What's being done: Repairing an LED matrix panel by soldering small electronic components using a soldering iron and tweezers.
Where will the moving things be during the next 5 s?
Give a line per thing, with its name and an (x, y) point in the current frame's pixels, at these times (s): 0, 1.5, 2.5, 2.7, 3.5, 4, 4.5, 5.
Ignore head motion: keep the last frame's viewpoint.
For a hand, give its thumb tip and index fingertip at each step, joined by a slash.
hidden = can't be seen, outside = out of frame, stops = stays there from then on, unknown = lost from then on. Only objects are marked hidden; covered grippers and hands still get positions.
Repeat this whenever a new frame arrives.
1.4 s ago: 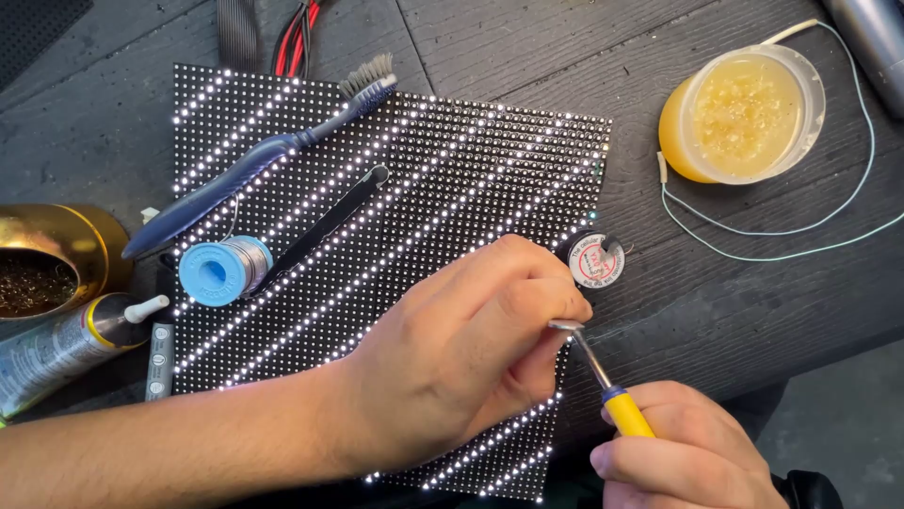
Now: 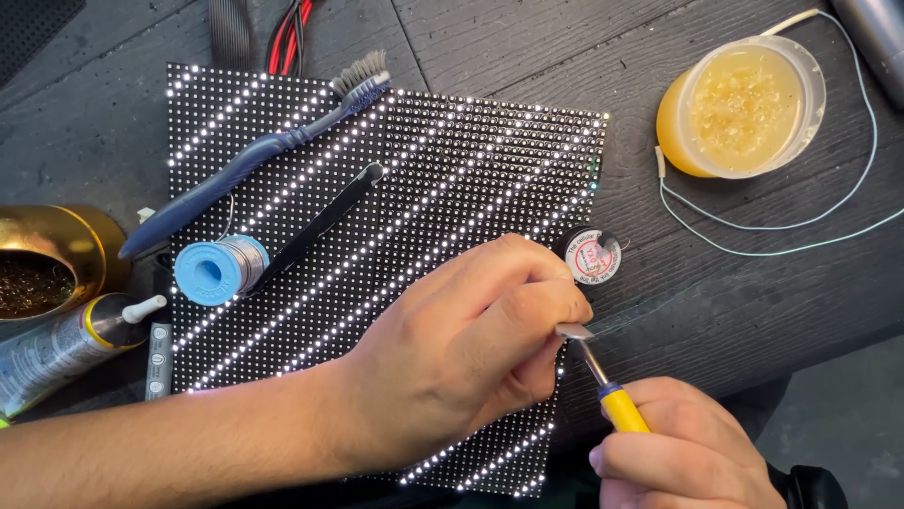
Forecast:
blue and yellow soldering iron: (627, 416) (614, 419) (609, 422) stops
left hand: (569, 343)/(578, 316) (562, 350)/(569, 328) (563, 355)/(567, 334) (559, 353)/(566, 332) (558, 350)/(562, 340) (557, 351)/(564, 333) stops
right hand: (601, 472)/outside (587, 449)/outside (585, 456)/outside (586, 448)/outside (586, 458)/outside (585, 462)/outside (582, 463)/outside (588, 452)/outside

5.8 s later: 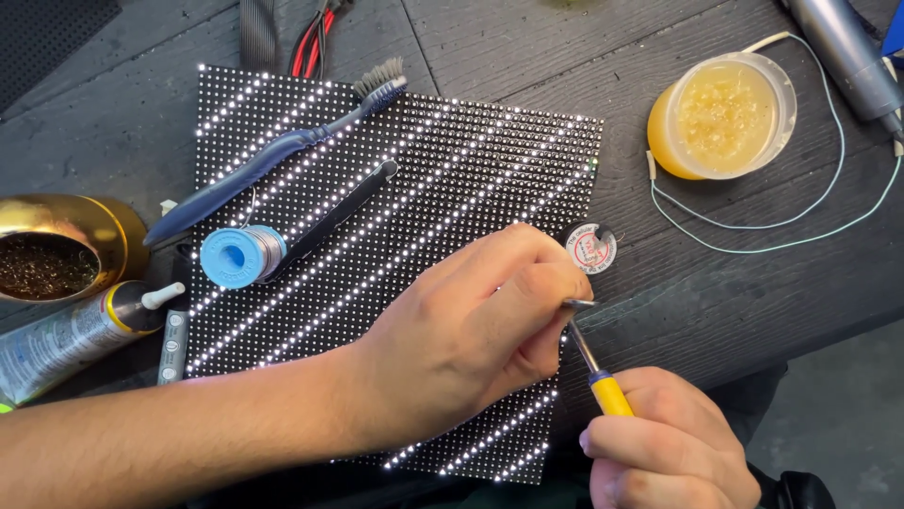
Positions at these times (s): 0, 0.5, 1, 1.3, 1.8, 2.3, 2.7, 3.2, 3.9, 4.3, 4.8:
blue and yellow soldering iron: (614, 400) (716, 424) outside outside outside outside outside outside outside outside outside
silver curved tweezers with holes: (579, 303) (514, 243) (579, 220) (492, 226) (468, 244) (445, 263) stops
small wire spool with white and red label: (590, 247) (590, 247) (590, 247) (590, 247) (603, 258) (634, 363) (603, 413) (559, 499) (548, 411) stops
left hand: (573, 317)/(580, 302) (550, 281)/(563, 263) (611, 315)/(634, 274) (500, 304)/(490, 275) (638, 357)/(726, 354) (696, 492)/(783, 492) outside outside outside outside outside
right hand: (597, 421)/(642, 497) outside outside outside outside/(821, 474) outside/(758, 482) outside outside outside outside outside

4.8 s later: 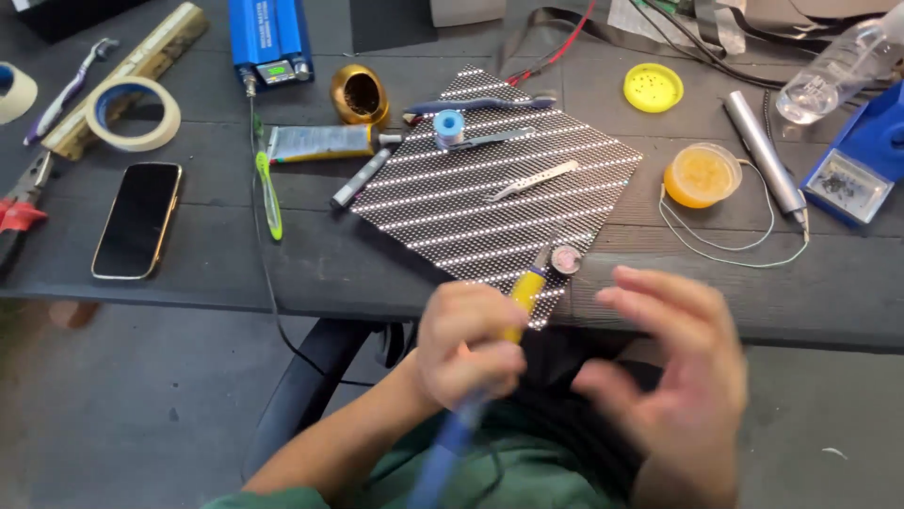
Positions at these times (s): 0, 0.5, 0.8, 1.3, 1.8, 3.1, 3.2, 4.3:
blue and yellow soldering iron: (497, 344) (402, 334) (430, 344) (497, 300) (557, 296) (554, 295) stops
light blue spool of solder wire: (449, 129) (453, 129) (458, 117) (626, 142) (661, 295) (659, 296) (656, 297) (644, 300)
left hand: (517, 366)/(517, 354) (416, 347)/(401, 330) (443, 360)/(433, 337) (504, 321)/(494, 297) (539, 304)/(566, 306) (557, 289)/(560, 301) (556, 292)/(560, 299) (555, 285)/(557, 294)
right hand: (580, 376)/(617, 299) (429, 151)/(446, 107) (442, 134)/(455, 116) (617, 148)/(623, 108) (627, 279)/(630, 266) (613, 283)/(615, 279) (609, 293)/(621, 281) (607, 290)/(612, 279)

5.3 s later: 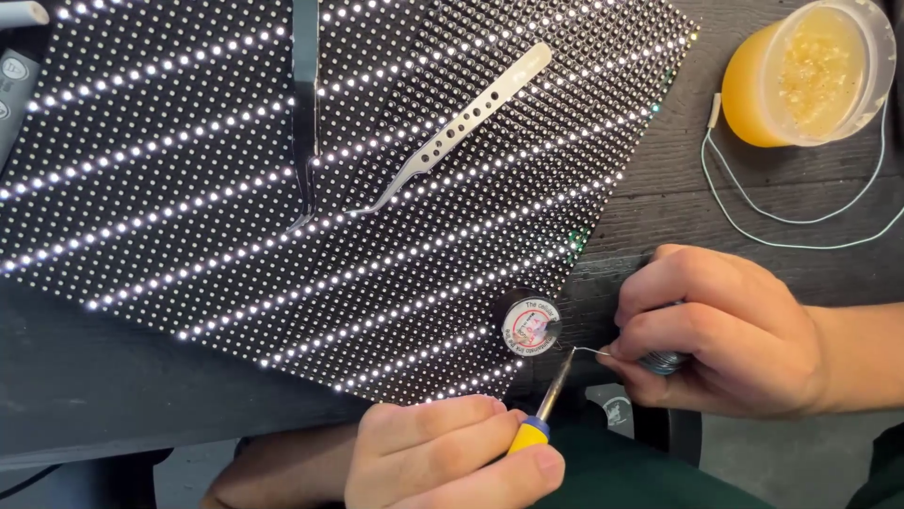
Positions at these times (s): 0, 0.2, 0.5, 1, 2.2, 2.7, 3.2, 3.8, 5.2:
blue and yellow soldering iron: (525, 445) (523, 445) (521, 446) (498, 488) outside (511, 465) (529, 439) (534, 426) (534, 419)
silver curved tweezers with holes: (456, 130) (456, 130) (456, 130) hidden (526, 171) (666, 339) (661, 312) (659, 314) (655, 317)
light blue spool of solder wire: (664, 346) (668, 345) (670, 337) (676, 295) (673, 242) stops
left hand: (529, 423)/(540, 451) (531, 425)/(540, 455) (524, 425)/(536, 453) outside/(534, 478) outside outside/(543, 459) (532, 449)/(545, 440) (541, 431)/(552, 433) (541, 405)/(551, 423)
right hand: (614, 362)/(624, 345) (613, 359)/(626, 343) (616, 355)/(630, 334) (621, 300)/(630, 272) (521, 193)/(528, 177) (670, 367)/(683, 349) (678, 314)/(656, 317) (667, 315)/(658, 320) (647, 310)/(676, 325)

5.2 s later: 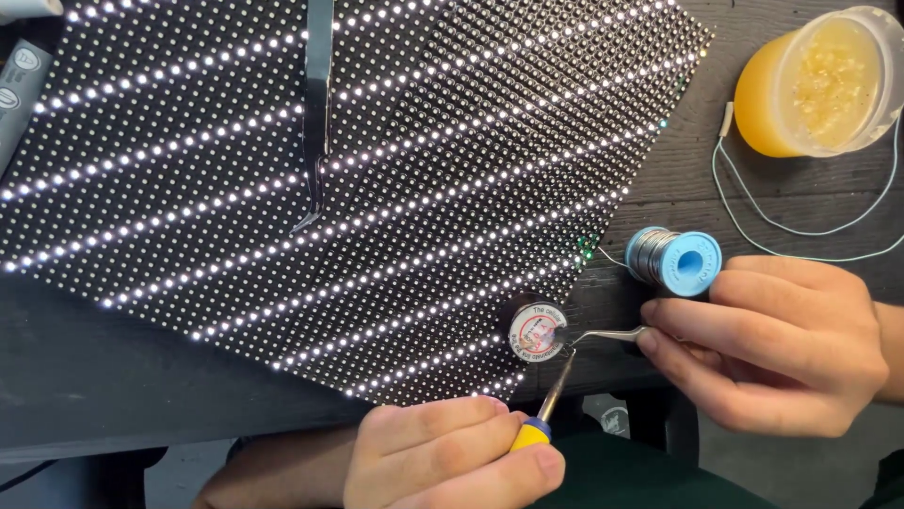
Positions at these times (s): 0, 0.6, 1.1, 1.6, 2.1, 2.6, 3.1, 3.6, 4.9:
blue and yellow soldering iron: (527, 445) (526, 448) (527, 444) (514, 452) outside hidden hidden hidden outside
silver curved tweezers with holes: (654, 336) (655, 336) (656, 334) (653, 334) (654, 349) (698, 330) (758, 369) outside hidden
left hand: (534, 431)/(544, 450) (530, 432)/(542, 457) (532, 429)/(547, 454) (518, 435)/(533, 460) outside unknown
right hand: (646, 332)/(676, 349) (650, 332)/(679, 354) (651, 333)/(668, 333) (649, 331)/(674, 347) (679, 370)/(657, 344) (684, 345)/(692, 315) (736, 378)/(783, 357) outside outside

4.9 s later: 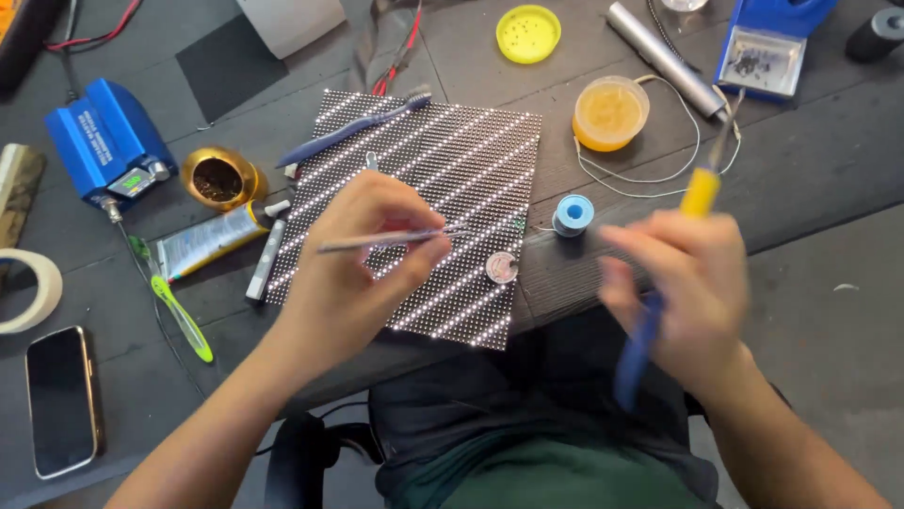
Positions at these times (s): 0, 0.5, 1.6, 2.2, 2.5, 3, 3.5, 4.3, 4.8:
blue and yellow soldering iron: (678, 247) (691, 201) (713, 217) (604, 194) (600, 189) (604, 183) (596, 182) (567, 180) (574, 180)
silver curved tweezers with holes: (388, 239) (482, 251) (447, 160) (475, 174) (466, 168) (471, 173) (463, 170) stops
light blue spool of solder wire: (572, 216) (632, 218) (649, 199) stops
small wire spool with white and red label: (501, 267) (503, 272) (504, 189) stops
left hand: (443, 239)/(440, 230) (514, 284)/(523, 250) (476, 148)/(473, 146) (497, 169)/(501, 183) (495, 166)/(483, 176) (503, 172)/(486, 175) (495, 168)/(488, 172) (491, 168)/(481, 177) (487, 163)/(482, 171)
right hand: (617, 259)/(630, 233) (616, 221)/(640, 191) (728, 262)/(706, 250) (587, 211)/(567, 222) (580, 216)/(565, 222) (580, 223)/(568, 222) (530, 218)/(550, 194) (519, 199)/(525, 198) (529, 201)/(532, 200)

